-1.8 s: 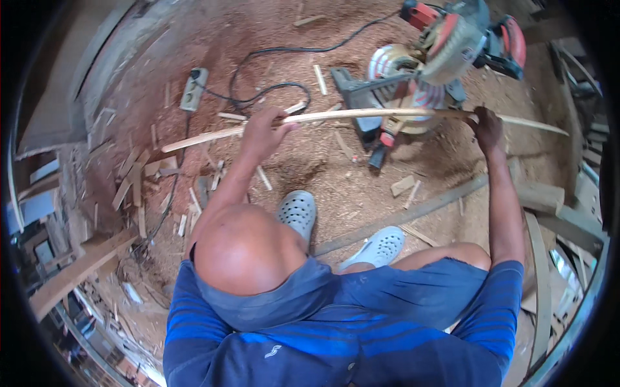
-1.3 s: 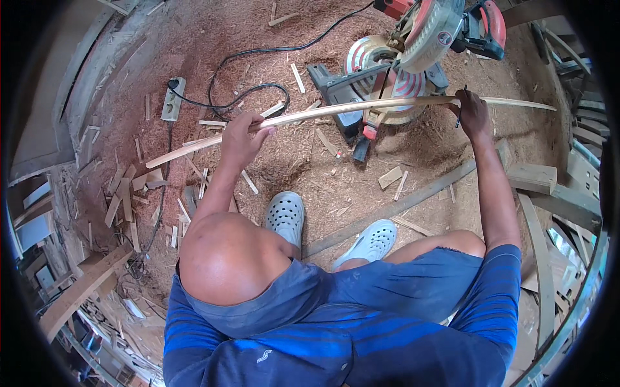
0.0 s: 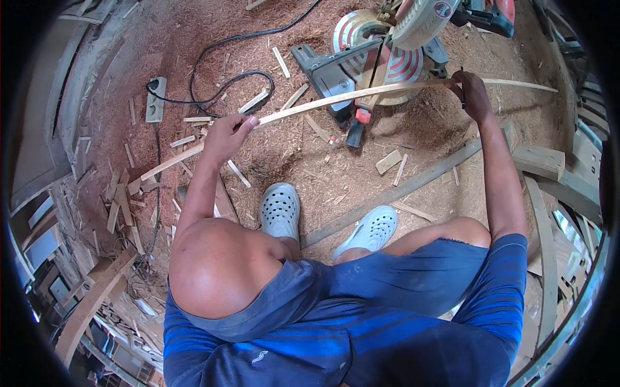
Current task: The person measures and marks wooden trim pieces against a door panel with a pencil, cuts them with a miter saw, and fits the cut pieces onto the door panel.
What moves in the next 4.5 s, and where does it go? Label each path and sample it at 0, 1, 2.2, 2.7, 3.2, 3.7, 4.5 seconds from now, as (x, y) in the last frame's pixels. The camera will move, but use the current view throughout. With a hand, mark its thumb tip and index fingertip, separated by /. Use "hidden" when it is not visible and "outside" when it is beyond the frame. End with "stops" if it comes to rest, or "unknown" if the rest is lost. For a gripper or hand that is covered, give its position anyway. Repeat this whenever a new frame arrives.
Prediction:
long pale wooden trim strip: (320, 103) (349, 74) (331, 99) stops
dark green pencil: (462, 89) (474, 116) (415, 82) (410, 85) (411, 92) (405, 96) (402, 92)
left hand: (256, 120)/(247, 130) (297, 91)/(287, 95) (296, 118)/(282, 117) (288, 124)/(280, 116) (281, 119)/(279, 124) stops
right hand: (448, 84)/(453, 79) (464, 98)/(465, 96) (383, 83)/(374, 83) (378, 89)/(372, 86) (377, 95)/(371, 92) stops

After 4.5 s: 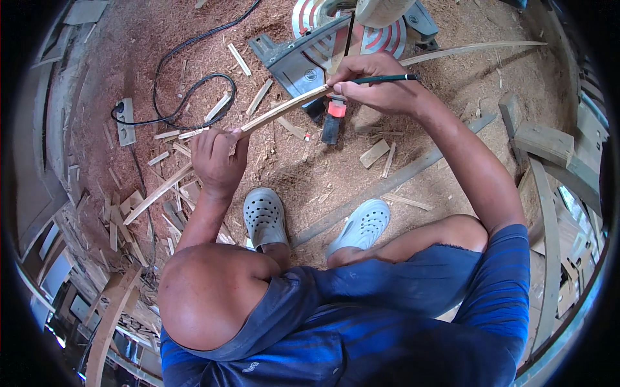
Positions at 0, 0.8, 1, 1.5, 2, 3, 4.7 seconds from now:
long pale wooden trim strip: (291, 104) (290, 103) (290, 101) (300, 80) (300, 68) (296, 72) (292, 78)
dark green pencil: (376, 79) (373, 75) (387, 70) hidden hidden hidden (526, 71)
red and grey miter saw: (360, 27) (360, 27) (360, 27) (360, 27) (360, 27) (367, 11) (365, 29)
left hand: (244, 132)/(237, 137) (243, 132)/(235, 135) (245, 128)/(236, 128) (259, 108)/(246, 103) (283, 85)/(264, 78) (287, 79)/(267, 88) (282, 82)/(276, 87)
right hand: (338, 89)/(335, 85) (335, 89)/(333, 86) (341, 76)/(338, 77) unknown

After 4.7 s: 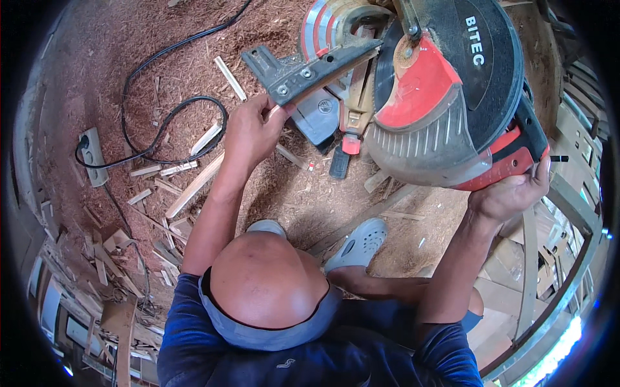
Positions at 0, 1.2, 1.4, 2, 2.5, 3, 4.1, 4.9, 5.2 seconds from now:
dark green pencil: (552, 159) (553, 152) (545, 160) (531, 153) (524, 148) (522, 148) (514, 156) (489, 161) (507, 148)
red and grey miter saw: (421, 85) (418, 78) (414, 81) (410, 73) (416, 62) (412, 61) (407, 63) (397, 66) (407, 64)
right hand: (548, 162)/(523, 120) (543, 152)/(520, 122) (537, 160)/(512, 128) (522, 151)/(496, 124) (518, 148)/(489, 120) (516, 148)/(485, 122) (507, 155)/(479, 127) (481, 159)/(459, 130) (500, 148)/(471, 119)

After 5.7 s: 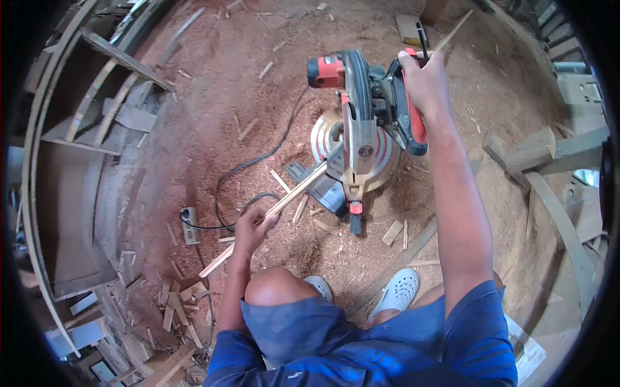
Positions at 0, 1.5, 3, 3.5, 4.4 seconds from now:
long pale wooden trim strip: (285, 201) hidden (98, 5) stops
dark green pencil: (422, 41) hidden outside (104, 6) (100, 10)

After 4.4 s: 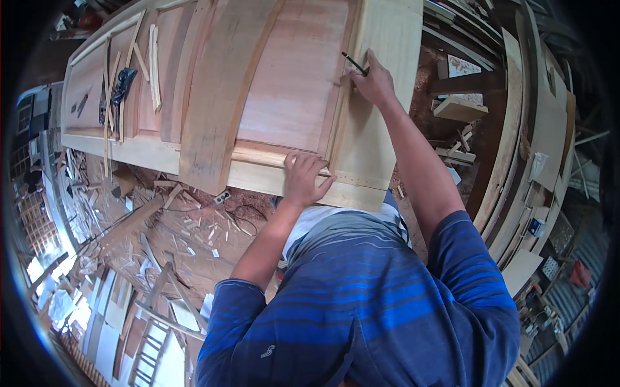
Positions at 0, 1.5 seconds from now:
dark green pencil: (355, 64) (356, 38)
left hand: (335, 179)/(327, 164) (336, 166)/(328, 163)
right hand: (349, 70)/(372, 52) (353, 47)/(368, 33)

